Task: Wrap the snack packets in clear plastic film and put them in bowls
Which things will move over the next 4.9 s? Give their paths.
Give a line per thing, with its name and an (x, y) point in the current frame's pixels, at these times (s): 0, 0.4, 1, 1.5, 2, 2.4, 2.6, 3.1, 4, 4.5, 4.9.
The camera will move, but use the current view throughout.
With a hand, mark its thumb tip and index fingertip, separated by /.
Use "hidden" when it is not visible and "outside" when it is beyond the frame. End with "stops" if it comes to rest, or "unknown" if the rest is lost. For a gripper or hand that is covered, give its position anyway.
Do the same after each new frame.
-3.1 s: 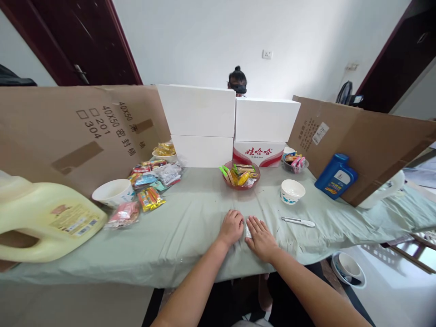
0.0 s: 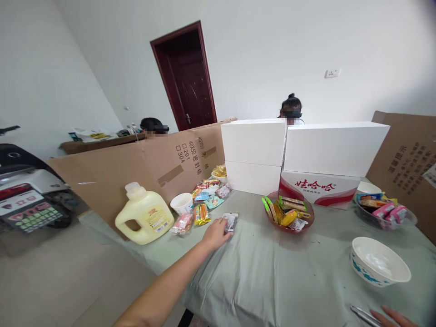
black and white snack packet: (230, 222) (270, 250) (292, 288) (292, 288) (291, 288) (292, 290) (292, 290) (292, 298) (280, 201) (287, 293) (291, 263)
red and brown snack packet: hidden hidden hidden hidden (273, 276) (271, 277) (278, 277) (278, 277) (278, 277) (284, 270) (280, 260)
clear plastic film sheet: (230, 222) (271, 251) (292, 287) (292, 285) (287, 282) (288, 280) (284, 289) (289, 292) (295, 278) stops
left hand: (229, 233)/(230, 226) (257, 259)/(266, 249) (272, 294)/(275, 285) (272, 274)/(274, 275) (266, 295)/(273, 296) (261, 281)/(266, 281) outside (289, 319)/(295, 282) (281, 212)/(276, 197) (274, 302)/(289, 271) (278, 264)/(293, 253)

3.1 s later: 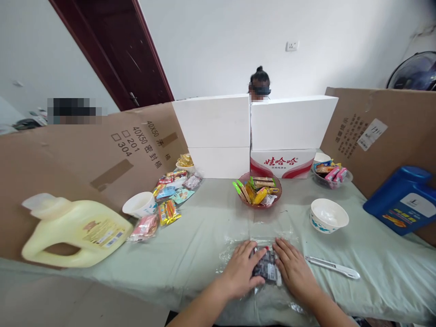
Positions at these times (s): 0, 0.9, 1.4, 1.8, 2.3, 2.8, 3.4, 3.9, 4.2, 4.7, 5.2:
black and white snack packet: (266, 265) (248, 181) (262, 262) (263, 236) (254, 170) (252, 172) stops
red and brown snack packet: (256, 250) (256, 250) (258, 243) (253, 237) (252, 172) hidden hidden hidden hidden hidden hidden
clear plastic film sheet: (262, 263) (264, 254) (264, 254) (264, 254) (264, 254) (264, 254) (261, 272) (263, 276) (262, 255) (257, 249) (255, 248)
left hand: (265, 282)/(268, 251) (251, 193)/(244, 178) (252, 273)/(262, 243) (252, 241)/(264, 227) (251, 176)/(250, 166) (258, 176)/(259, 174) (238, 270)/(240, 254) (220, 285)/(223, 292) (226, 245)/(229, 239) (224, 238)/(225, 229) (251, 255)/(255, 242)
right hand: (276, 257)/(271, 244) (275, 261)/(271, 246) (276, 261)/(271, 246) (275, 261)/(271, 246) (275, 261)/(272, 247) (275, 261)/(272, 246) (275, 271)/(272, 247) (307, 306)/(299, 305) (296, 256)/(293, 244) (290, 246)/(288, 236) (265, 259)/(260, 242)

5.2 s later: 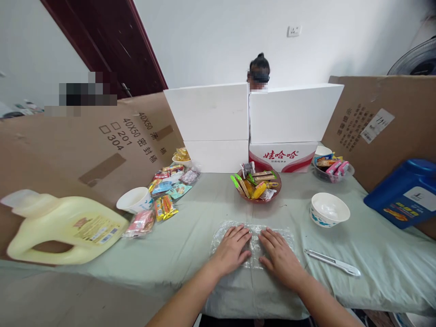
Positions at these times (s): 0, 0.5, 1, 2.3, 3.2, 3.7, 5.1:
clear plastic film sheet: (253, 245) (251, 243) (257, 245) (259, 246) (272, 278) (253, 282) (259, 258)
left hand: (250, 250)/(254, 237) (231, 262)/(233, 244) (214, 252)/(219, 254) (255, 242)/(253, 226) (260, 249)/(263, 239) (252, 274)/(265, 269) (264, 291)/(266, 287)
right hand: (263, 254)/(259, 237) (271, 275)/(267, 243) (295, 267)/(290, 265) (253, 263)/(251, 236) (313, 326)/(302, 324) (287, 321)/outside (268, 236)/(265, 229)

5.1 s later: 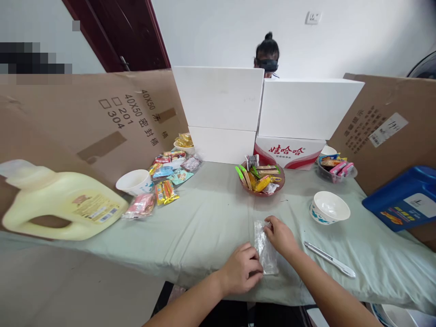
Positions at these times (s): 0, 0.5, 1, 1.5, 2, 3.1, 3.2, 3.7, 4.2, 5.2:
clear plastic film sheet: (266, 248) (264, 248) (264, 248) (266, 254) (264, 246) (257, 236) (265, 238) (258, 236) (283, 233) hidden
left hand: (262, 278)/(264, 275) (262, 264)/(263, 260) (261, 249)/(270, 238) (264, 261)/(273, 243) (258, 251)/(269, 230) (255, 240)/(262, 234) (245, 231)/(253, 226) (248, 231)/(253, 229) (248, 230)/(252, 229) (226, 216)/(229, 209)
right hand: (267, 228)/(265, 221) (265, 230)/(263, 223) (273, 273)/(264, 260) (272, 278)/(262, 273) (270, 241)/(263, 238) (258, 252)/(258, 228) (252, 259)/(256, 229) (249, 263)/(252, 231) (292, 238)/(283, 232) unknown

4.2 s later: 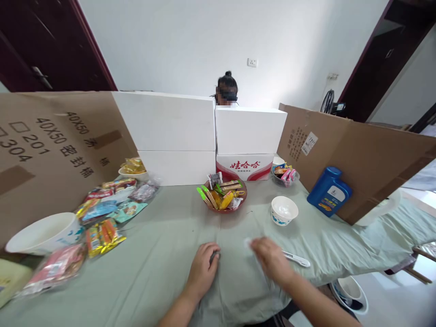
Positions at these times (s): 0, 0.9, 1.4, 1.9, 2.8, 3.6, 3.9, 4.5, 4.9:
bunch of yellow snack sticks: (104, 236) (104, 236) (109, 235) (193, 263) (234, 270) (240, 266) (243, 265) (242, 264) (245, 254)
clear plastic film sheet: (104, 236) (104, 236) (110, 235) (193, 263) (234, 270) (230, 265) (237, 265) (240, 268) (244, 268)
left hand: (216, 253)/(221, 250) (191, 244)/(194, 236) (134, 235)/(124, 226) (191, 263)/(190, 251) (228, 283)/(227, 274) (201, 270)/(196, 279) (205, 304)/(208, 303) (215, 260)/(221, 259) (215, 321)/(221, 320)

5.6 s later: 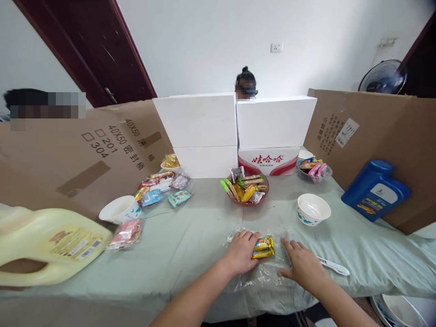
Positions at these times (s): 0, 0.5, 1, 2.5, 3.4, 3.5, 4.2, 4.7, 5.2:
bunch of yellow snack sticks: (262, 246) (227, 197) (241, 180) stops
clear plastic film sheet: (262, 265) (262, 265) (262, 265) (243, 268) (251, 263) (252, 264) (243, 248) (238, 245) (241, 247)
left hand: (258, 262)/(262, 236) (237, 203)/(230, 196) (260, 212)/(260, 207) (247, 242)/(241, 220) (210, 291)/(218, 293) (209, 279)/(215, 280) (216, 233)/(218, 235) (213, 236)/(213, 230) (255, 256)/(255, 234)
right hand: (281, 266)/(279, 240) (263, 260)/(262, 236) (264, 259)/(261, 236) (253, 247)/(252, 229) (303, 292)/(281, 279) (302, 287)/(283, 275) (277, 235)/(276, 226) (276, 234)/(277, 222) (281, 237)/(277, 229)

